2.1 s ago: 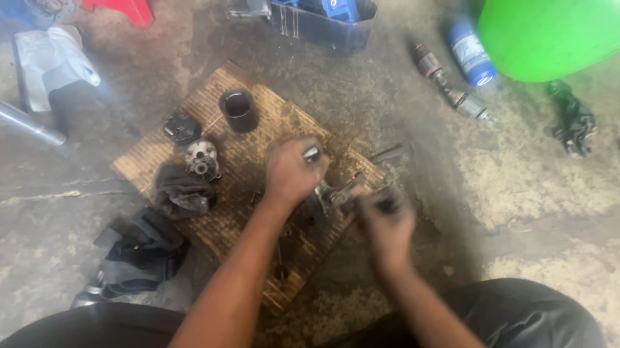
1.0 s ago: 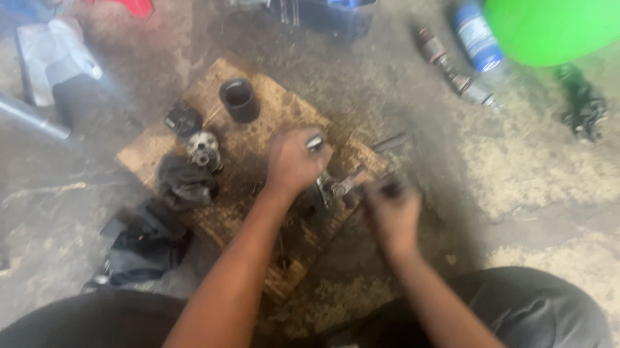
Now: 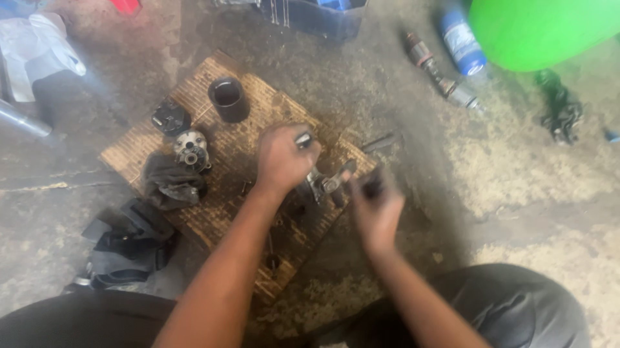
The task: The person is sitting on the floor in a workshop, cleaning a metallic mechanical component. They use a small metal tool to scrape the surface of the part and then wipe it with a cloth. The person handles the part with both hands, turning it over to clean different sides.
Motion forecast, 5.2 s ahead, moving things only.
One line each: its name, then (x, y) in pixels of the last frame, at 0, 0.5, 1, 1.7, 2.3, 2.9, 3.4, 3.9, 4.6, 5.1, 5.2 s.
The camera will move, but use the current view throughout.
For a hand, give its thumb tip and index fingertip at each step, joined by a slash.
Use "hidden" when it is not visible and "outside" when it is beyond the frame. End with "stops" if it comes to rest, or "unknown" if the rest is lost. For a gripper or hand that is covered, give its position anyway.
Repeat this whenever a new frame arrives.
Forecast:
small piece of dark sandpaper: (353, 178) (390, 162) (382, 169) (377, 169) (367, 171) (357, 178) (358, 177) (361, 177) (368, 180) (372, 172) (359, 181)
right hand: (348, 176)/(363, 191) (393, 167)/(396, 154) (392, 153)/(378, 156) (380, 169)/(378, 152) (369, 169)/(367, 165) (349, 171)/(358, 179) (350, 172)/(360, 180) (357, 173)/(368, 180) (377, 164)/(385, 175) (373, 159)/(381, 169) (353, 175)/(366, 181)

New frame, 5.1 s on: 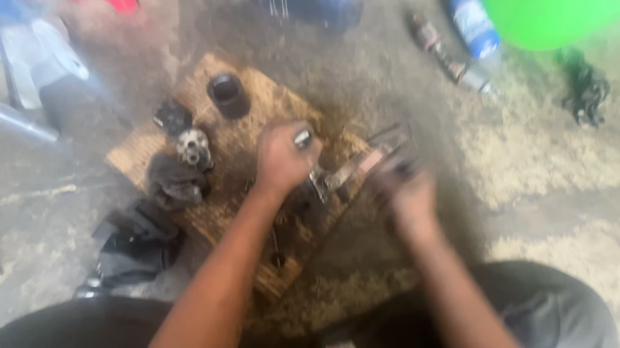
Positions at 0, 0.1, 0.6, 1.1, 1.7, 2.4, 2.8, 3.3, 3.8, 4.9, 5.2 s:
silver engine cover with lever: (313, 179) (317, 179) (319, 180) (321, 176) (315, 181) (308, 165) (318, 155) (335, 158) (330, 158) (328, 161) (322, 160)
small piece of dark sandpaper: (373, 164) (359, 175) (364, 173) (364, 169) (377, 154) (357, 162) (339, 180) (336, 191) (333, 186) (334, 170) (330, 180)
left hand: (314, 140)/(305, 141) (319, 142)/(307, 142) (323, 142)/(310, 141) (325, 138)/(314, 137) (319, 144)/(311, 145) (335, 138)/(312, 133) (338, 135)/(317, 126) (340, 140)/(334, 155) (328, 119)/(327, 152) (317, 124)/(313, 158) (310, 119)/(306, 152)
right hand: (374, 151)/(383, 161) (353, 169)/(367, 174) (361, 164)/(376, 179) (370, 154)/(381, 167) (375, 153)/(379, 148) (353, 163)/(351, 156) (335, 182)/(333, 181) (334, 190)/(328, 182) (331, 189)/(324, 189) (336, 177)/(329, 181) (330, 177)/(323, 179)

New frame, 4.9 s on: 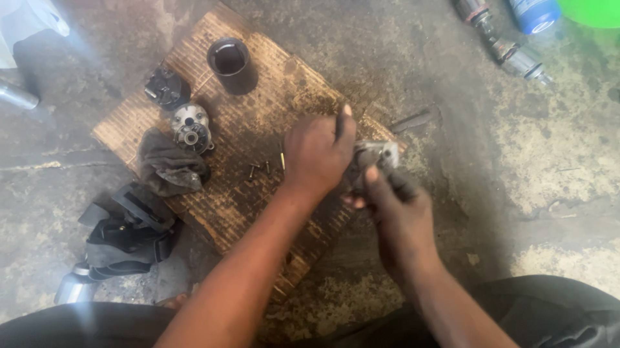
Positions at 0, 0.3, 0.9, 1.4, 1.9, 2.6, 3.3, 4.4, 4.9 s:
silver engine cover with lever: (358, 155) (352, 153) (351, 154) (348, 154) (344, 155) (345, 161) (346, 164) (345, 166) (348, 159)
small piece of dark sandpaper: (365, 166) (362, 179) (360, 178) (356, 195) (379, 169) (358, 193) (359, 191) (374, 183) (358, 228)
left hand: (350, 110)/(340, 149) (341, 104)/(333, 142) (348, 106)/(337, 143) (346, 109)/(331, 138) (346, 109)/(333, 144) (346, 110)/(332, 146) (348, 123)/(332, 140) (352, 123)/(333, 137) (348, 117)/(335, 136)
right hand: (368, 176)/(358, 178) (363, 177)/(353, 177) (365, 174)/(352, 180) (361, 187)/(346, 176) (389, 175)/(377, 167) (360, 188)/(362, 195) (360, 192)/(363, 194) (382, 186)/(378, 190) (345, 212)/(355, 205)

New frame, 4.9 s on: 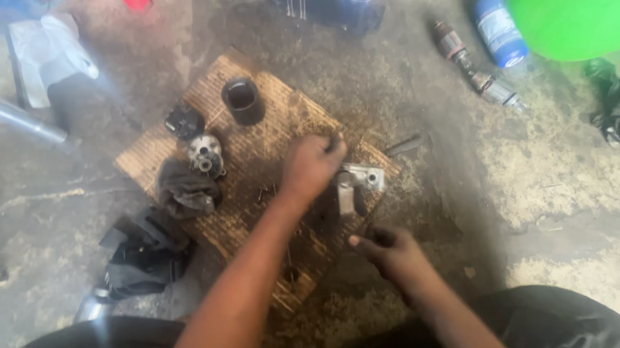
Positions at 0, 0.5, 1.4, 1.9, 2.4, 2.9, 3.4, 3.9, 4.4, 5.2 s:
silver engine cover with lever: (345, 180) (340, 183) (342, 178) (334, 204) (336, 204) (336, 209) (336, 207) (342, 215) (343, 208) (325, 240)
small piece of dark sandpaper: (355, 242) (358, 192) (389, 200) (378, 198) (361, 202) (396, 162) (380, 177) (379, 179) (350, 227) (395, 170)
left hand: (344, 143)/(333, 160) (344, 147)/(328, 161) (341, 144)/(329, 156) (336, 152)/(327, 162) (342, 151)/(332, 158) (339, 155)/(327, 164) (344, 133)/(338, 169) (361, 151)/(333, 188) (358, 142)/(349, 171) (360, 171)/(355, 190)
right hand: (343, 227)/(352, 222) (366, 205)/(377, 218) (388, 201)/(388, 212) (379, 201)/(388, 210) (366, 200)/(372, 208) (395, 169)/(399, 191) (380, 181)/(381, 202) (375, 192)/(378, 212) (360, 221)/(366, 228) (397, 176)/(393, 197)

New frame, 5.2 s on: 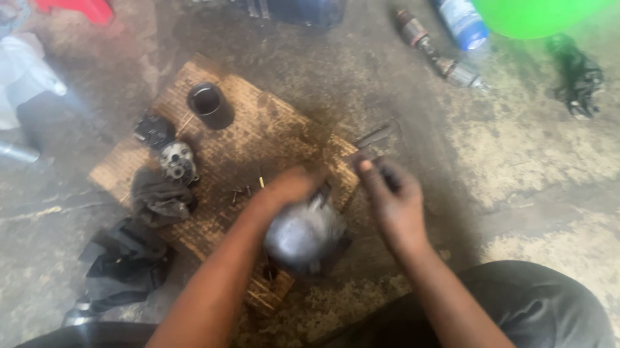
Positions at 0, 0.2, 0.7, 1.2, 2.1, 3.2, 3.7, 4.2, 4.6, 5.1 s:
small piece of dark sandpaper: (360, 160) (375, 161) (359, 184) (340, 206) (343, 203) (344, 191) (342, 198) (355, 184) (355, 187) (345, 189)
left hand: (331, 165)/(332, 183) (330, 189)/(312, 192) (339, 187)/(330, 186) (337, 199)/(336, 200) (337, 196)/(335, 192) (337, 190)/(332, 187) (341, 196)/(333, 193) (339, 196)/(331, 194) (336, 192)/(328, 189) (334, 192)/(331, 187)
right hand: (361, 166)/(362, 187) (381, 160)/(378, 177) (363, 184)/(370, 171) (351, 202)/(354, 193) (353, 199)/(356, 193) (350, 190)/(352, 187) (350, 189)/(353, 186) (360, 182)/(365, 179) (356, 189)/(356, 190) (349, 187)/(354, 185)

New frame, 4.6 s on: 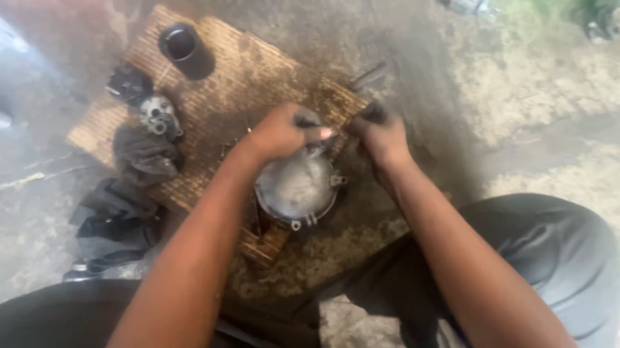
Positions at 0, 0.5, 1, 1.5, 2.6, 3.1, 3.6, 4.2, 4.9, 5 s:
small piece of dark sandpaper: (347, 129) (336, 130) (356, 116) (354, 130) (342, 129) (350, 129) (351, 125) (354, 130) (375, 109) (373, 110)
left hand: (327, 134)/(319, 133) (325, 133)/(322, 129) (336, 142)/(330, 139) (337, 139)/(334, 134) (338, 125)/(337, 124) (338, 130)/(337, 129) (340, 130)/(335, 135) (326, 141)/(334, 139) (339, 122)/(336, 125) (335, 124)/(336, 129)
right hand: (349, 130)/(349, 132) (341, 128)/(346, 125) (358, 111)/(361, 110) (356, 127)/(358, 126) (345, 124)/(348, 122) (353, 124)/(354, 123) (355, 125)/(356, 124) (352, 127)/(352, 127) (376, 104)/(374, 104) (374, 109)/(370, 113)

